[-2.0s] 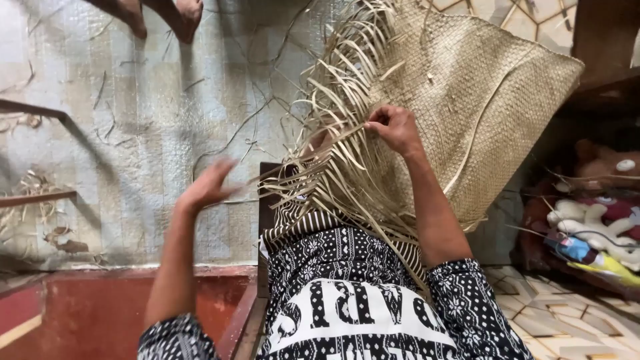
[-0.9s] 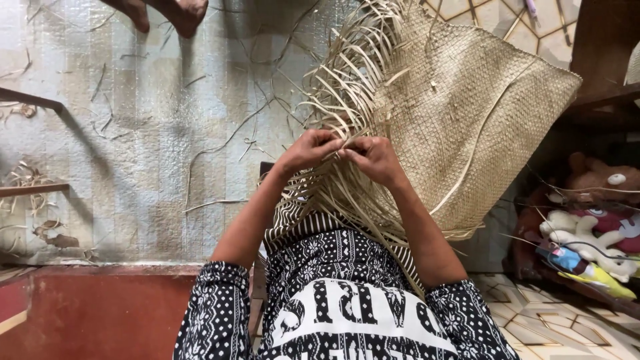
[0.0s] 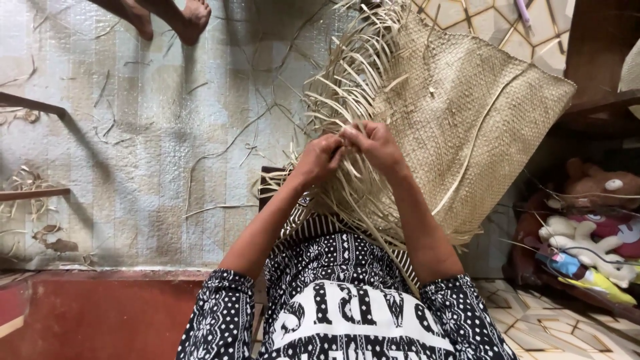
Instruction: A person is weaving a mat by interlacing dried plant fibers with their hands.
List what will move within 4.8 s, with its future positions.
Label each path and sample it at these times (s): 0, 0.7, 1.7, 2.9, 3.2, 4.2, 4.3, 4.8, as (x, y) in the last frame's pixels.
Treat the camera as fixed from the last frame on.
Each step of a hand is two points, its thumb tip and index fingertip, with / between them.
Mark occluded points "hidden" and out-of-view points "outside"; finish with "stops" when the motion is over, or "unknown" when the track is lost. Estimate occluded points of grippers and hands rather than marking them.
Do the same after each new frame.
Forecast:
left hand: (346, 152)/(346, 153) (349, 145)/(348, 150) (347, 146)/(348, 149) (352, 144)/(356, 149) (351, 147)/(358, 148) (366, 144)/(365, 147) (359, 144)/(356, 144) (358, 143)/(359, 148)
right hand: (344, 132)/(346, 137) (345, 151)/(351, 152) (351, 145)/(354, 140) (353, 142)/(361, 140) (360, 138)/(363, 140) (364, 133)/(368, 140) (359, 124)/(364, 127) (355, 132)/(360, 130)

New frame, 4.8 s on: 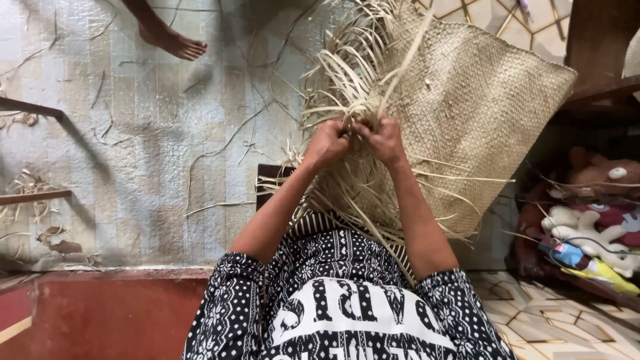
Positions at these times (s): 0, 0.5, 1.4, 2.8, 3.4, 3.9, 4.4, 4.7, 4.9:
left hand: (354, 141)/(355, 145) (361, 140)/(361, 146) (358, 136)/(357, 144) (360, 136)/(358, 137) (370, 140)/(365, 144) (360, 134)/(357, 135) (360, 132)/(357, 132) stops
right hand: (350, 130)/(356, 127) (356, 147)/(365, 155) (364, 139)/(364, 140) (366, 136)/(372, 153) (359, 124)/(363, 127) (365, 131)/(358, 124) (369, 135)/(372, 130) (357, 150)/(403, 95) (351, 173)/(358, 134)

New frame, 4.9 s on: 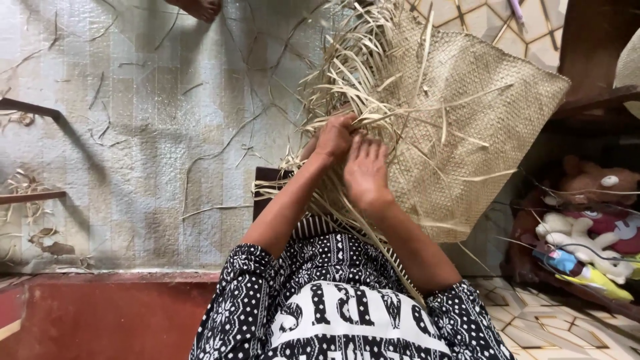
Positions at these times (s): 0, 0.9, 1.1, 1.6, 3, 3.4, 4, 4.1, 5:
left hand: (361, 134)/(359, 131) outside (250, 22)/(223, 21) (379, 179)/(375, 159) (355, 135)/(364, 131) (360, 130)/(370, 128) (347, 138)/(346, 151) (336, 144)/(335, 154) (236, 156)/(246, 140)
right hand: (352, 173)/(359, 136) (394, 229)/(394, 223) (391, 229)/(391, 223) (406, 239)/(407, 236) (364, 134)/(366, 127) (353, 137)/(349, 138) (362, 124)/(363, 118) (362, 125)/(363, 119) (408, 111)/(405, 108)

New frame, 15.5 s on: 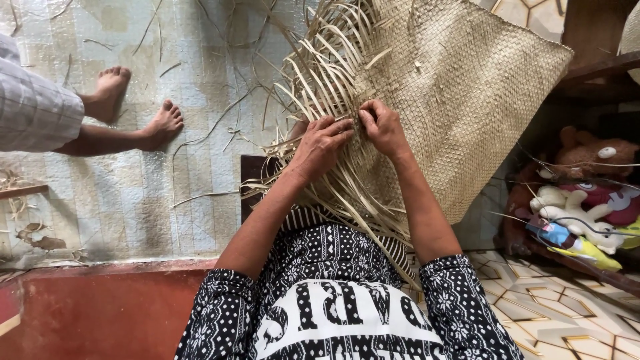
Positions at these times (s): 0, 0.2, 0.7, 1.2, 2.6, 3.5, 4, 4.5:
left hand: (349, 138)/(354, 133) (349, 137)/(354, 132) (349, 138)/(354, 133) (349, 138)/(354, 133) (349, 139)/(355, 134) (360, 114)/(349, 114) (339, 123)/(337, 125) (351, 119)/(346, 122)

